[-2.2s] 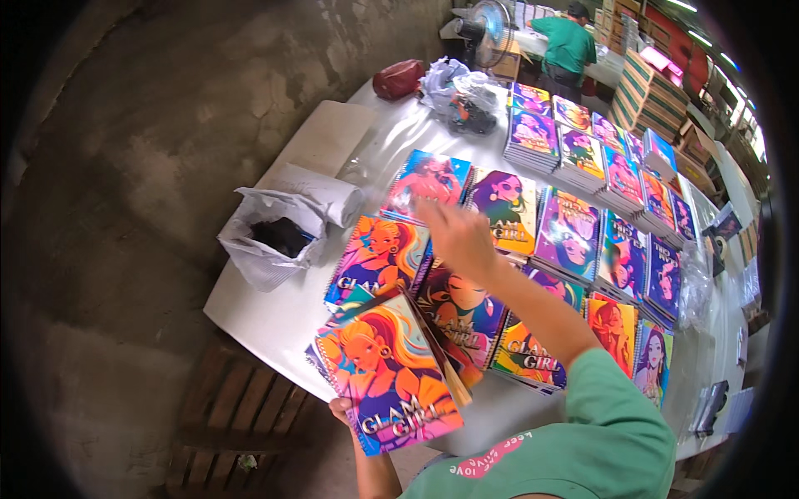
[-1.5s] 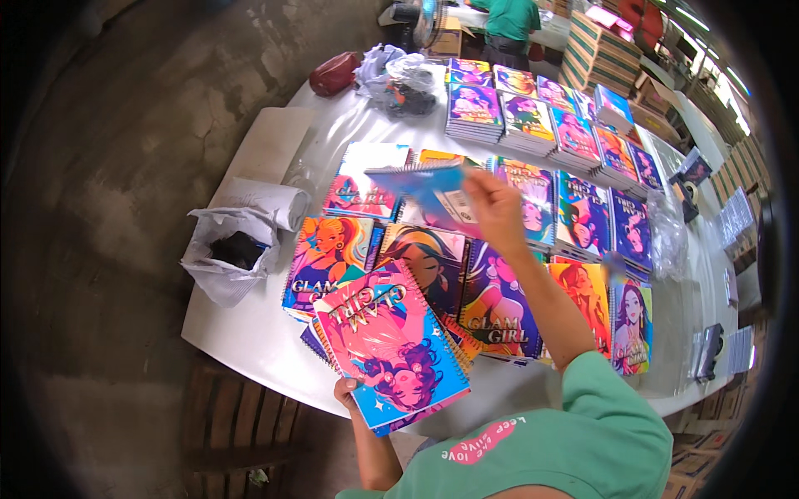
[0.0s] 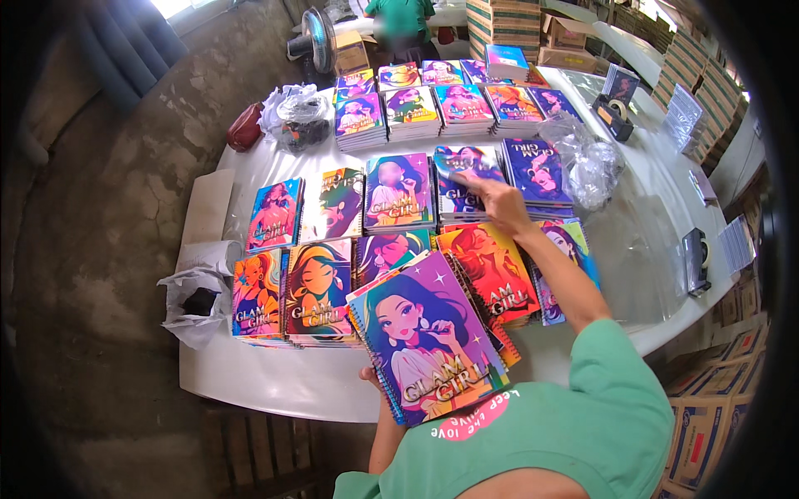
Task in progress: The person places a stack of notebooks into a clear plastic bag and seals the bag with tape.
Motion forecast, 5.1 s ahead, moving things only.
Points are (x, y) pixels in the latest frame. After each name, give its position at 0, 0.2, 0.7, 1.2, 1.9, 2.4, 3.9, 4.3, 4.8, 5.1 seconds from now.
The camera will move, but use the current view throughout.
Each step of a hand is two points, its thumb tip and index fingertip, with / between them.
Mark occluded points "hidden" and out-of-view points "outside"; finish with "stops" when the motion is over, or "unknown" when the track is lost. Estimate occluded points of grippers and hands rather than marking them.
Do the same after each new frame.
stack of spiral notebooks: (427, 339) (434, 339) (476, 323) (579, 324) (662, 264) (659, 264) (649, 274) (636, 249) stops
teal and navy notebook: (469, 172) (459, 251) (471, 323) hidden hidden hidden hidden hidden hidden hidden
dark purple notebook: (538, 171) (538, 171) (535, 173) (580, 324) hidden hidden hidden hidden hidden hidden
left hand: (355, 365)/(391, 324) (363, 357)/(402, 313) (419, 365)/(438, 328) (512, 356)/(526, 325) (627, 252)/(615, 235) (661, 284)/(626, 250) (642, 283)/(624, 263) (628, 249)/(600, 243) (595, 279)/(578, 267) (617, 269)/(606, 243)
right hand: (484, 195)/(474, 185) (492, 290)/(478, 273) (539, 203)/(535, 193) (608, 250)/(611, 247) (681, 287)/(686, 252) (666, 286)/(671, 238) (658, 280)/(655, 252) (644, 253)/(639, 250) stops

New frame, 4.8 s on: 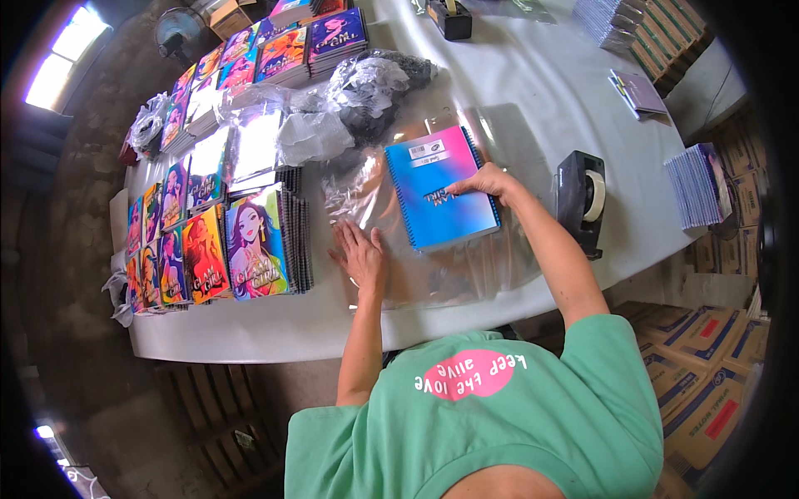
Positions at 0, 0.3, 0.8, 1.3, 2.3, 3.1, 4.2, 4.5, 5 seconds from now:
clear plastic bag: (427, 212) (438, 210) (456, 206) (457, 201) (454, 206) (460, 208) (466, 205) (460, 196) (450, 195)
left hand: (374, 231)/(347, 219) (379, 222)/(367, 189) (454, 203)/(420, 152) (441, 196)/(403, 140) (451, 235)/(441, 177) (457, 237)/(446, 179) (454, 233)/(461, 177) (458, 235)/(463, 178) (458, 237)/(447, 181)
right hand: (450, 191)/(457, 187) (449, 192)/(455, 186) (452, 196)/(461, 187) (456, 201)/(461, 191) (495, 190)/(527, 179) (536, 212)/(551, 208) (479, 304)/(464, 286) (464, 114)/(473, 92) (473, 193)/(443, 182)

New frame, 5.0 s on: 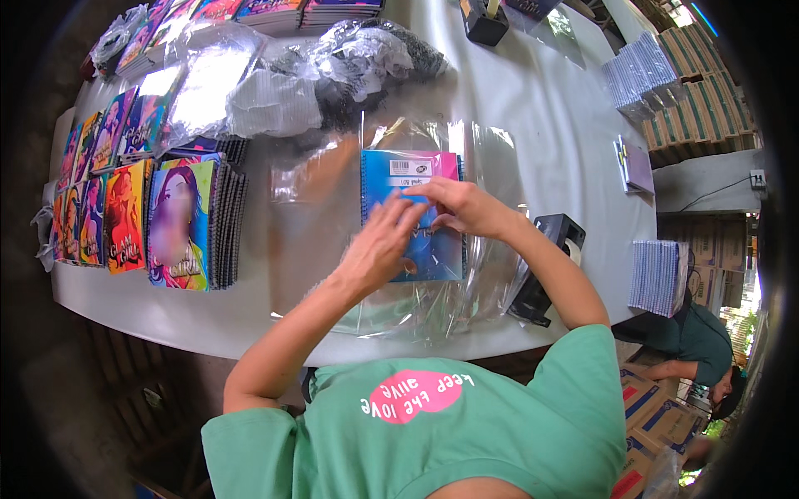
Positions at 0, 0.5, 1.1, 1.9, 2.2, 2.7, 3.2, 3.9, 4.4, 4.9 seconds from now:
stack of spiral notebooks: (412, 216) (411, 216) (410, 211) (416, 209) (413, 214) (413, 214) (374, 272) (377, 277) (376, 265) (393, 270)
clear plastic bag: (416, 227) (413, 225) (411, 222) (415, 222) (412, 224) (413, 221) (374, 272) (373, 279) (373, 271) (388, 277)
left hand: (407, 266)/(414, 203) (425, 257)/(407, 178) (401, 234)/(403, 180) (397, 230)/(400, 175) (407, 233)/(410, 178) (399, 232)/(355, 162) (370, 317)/(301, 216) (374, 324)/(285, 225) (332, 314)/(370, 293) (332, 342)/(391, 291)
right hand: (439, 224)/(410, 205) (413, 232)/(395, 203) (418, 343)/(423, 323) (529, 314)/(538, 305) (399, 217)/(432, 150) (429, 228)/(461, 187) (396, 329)/(463, 222) (389, 327)/(479, 231) (415, 329)/(414, 278) (451, 338)/(482, 283)

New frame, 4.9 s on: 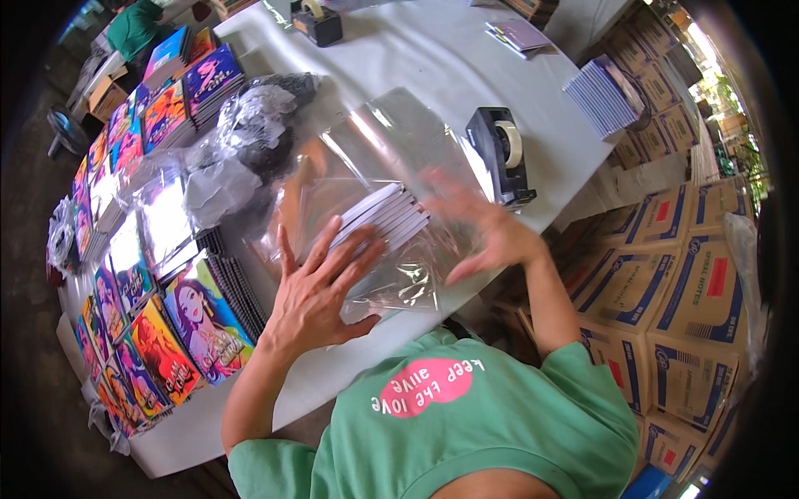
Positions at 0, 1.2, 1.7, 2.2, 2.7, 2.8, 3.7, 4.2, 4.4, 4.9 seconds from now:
stack of spiral notebooks: (375, 230) (354, 243) (362, 237) (368, 239) (372, 247) (372, 247) (358, 252) (375, 239) stops
clear plastic bag: (375, 237) (356, 249) (362, 239) (368, 239) (364, 232) (362, 231) (358, 246) (375, 239) stops
left hand: (372, 319)/(382, 243) (363, 320)/(398, 257) (368, 264)/(349, 246) (363, 249)/(343, 233) (326, 198)/(312, 165) (323, 181)/(322, 154) (373, 268)/(343, 204) (364, 276)/(384, 267) (365, 274)/(382, 266) (375, 268)/(369, 274)
right hand: (459, 251)/(444, 191) (376, 249)/(323, 162) (419, 258)/(404, 225) (400, 230)/(380, 194) (374, 213)/(365, 207) (375, 213)/(366, 206) (386, 228)/(374, 223) (532, 179)/(531, 182) (523, 178)/(514, 189) (546, 213)/(547, 209)

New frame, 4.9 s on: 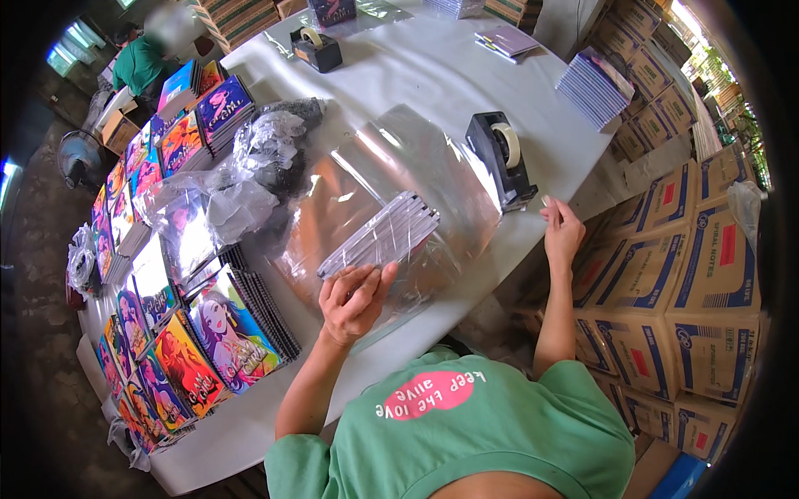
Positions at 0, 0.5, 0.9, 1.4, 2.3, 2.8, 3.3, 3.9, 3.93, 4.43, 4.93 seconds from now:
stack of spiral notebooks: (380, 241) (386, 244) (376, 245) (402, 224) (372, 260) (384, 256) (369, 260) (379, 250) (377, 251) (383, 252) (387, 250)
clear plastic bag: (380, 241) (386, 246) (376, 245) (402, 218) (372, 260) (384, 256) (369, 260) (379, 253) (378, 255) (380, 255) (384, 255)
left hand: (386, 269)/(381, 274) (379, 283)/(392, 266) (427, 240)/(402, 180) (393, 292)/(340, 255) (426, 290)/(401, 305) (426, 314)/(401, 294) (291, 325)/(251, 293) (372, 322)/(388, 256) (372, 323)/(387, 257) (358, 329)/(386, 261) (364, 330)/(396, 264)
right hand: (544, 203)/(545, 200) (399, 268)/(403, 292) (389, 299)/(412, 302) (432, 240)/(415, 205) (443, 277)/(429, 211) (436, 270)/(410, 225) (432, 280)/(392, 262) (440, 261)/(394, 232) (436, 245)/(390, 211) (484, 116)/(475, 110) (525, 192)/(518, 197)

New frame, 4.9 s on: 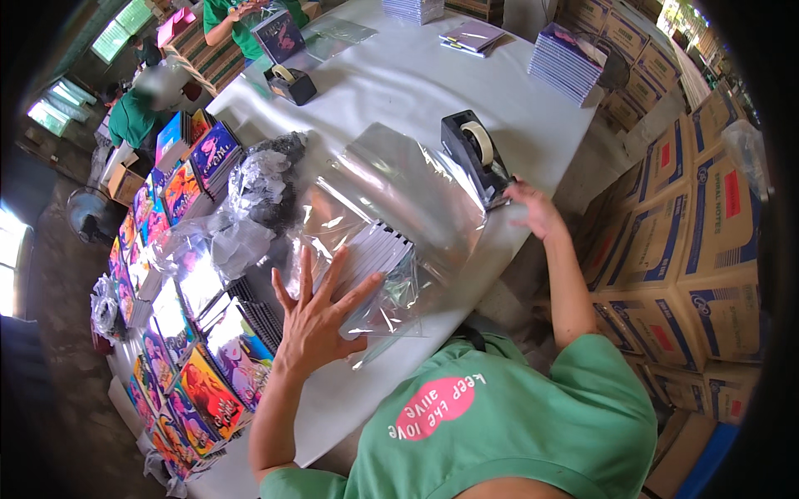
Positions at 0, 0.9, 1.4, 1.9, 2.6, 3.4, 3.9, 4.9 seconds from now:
left hand: (359, 344)/(377, 279) (366, 340)/(384, 274) (391, 332)/(340, 292) (347, 264)/(321, 245) (366, 280)/(335, 239) (366, 299)/(374, 287) (370, 294)/(374, 296) (290, 290)/(284, 264)
right hand: (509, 186)/(504, 192) (411, 271)/(361, 253) (407, 297)/(386, 249) (369, 263)/(358, 236) (379, 245)/(366, 246) (499, 164)/(494, 172) (542, 197)/(543, 199) (462, 253)/(459, 263)

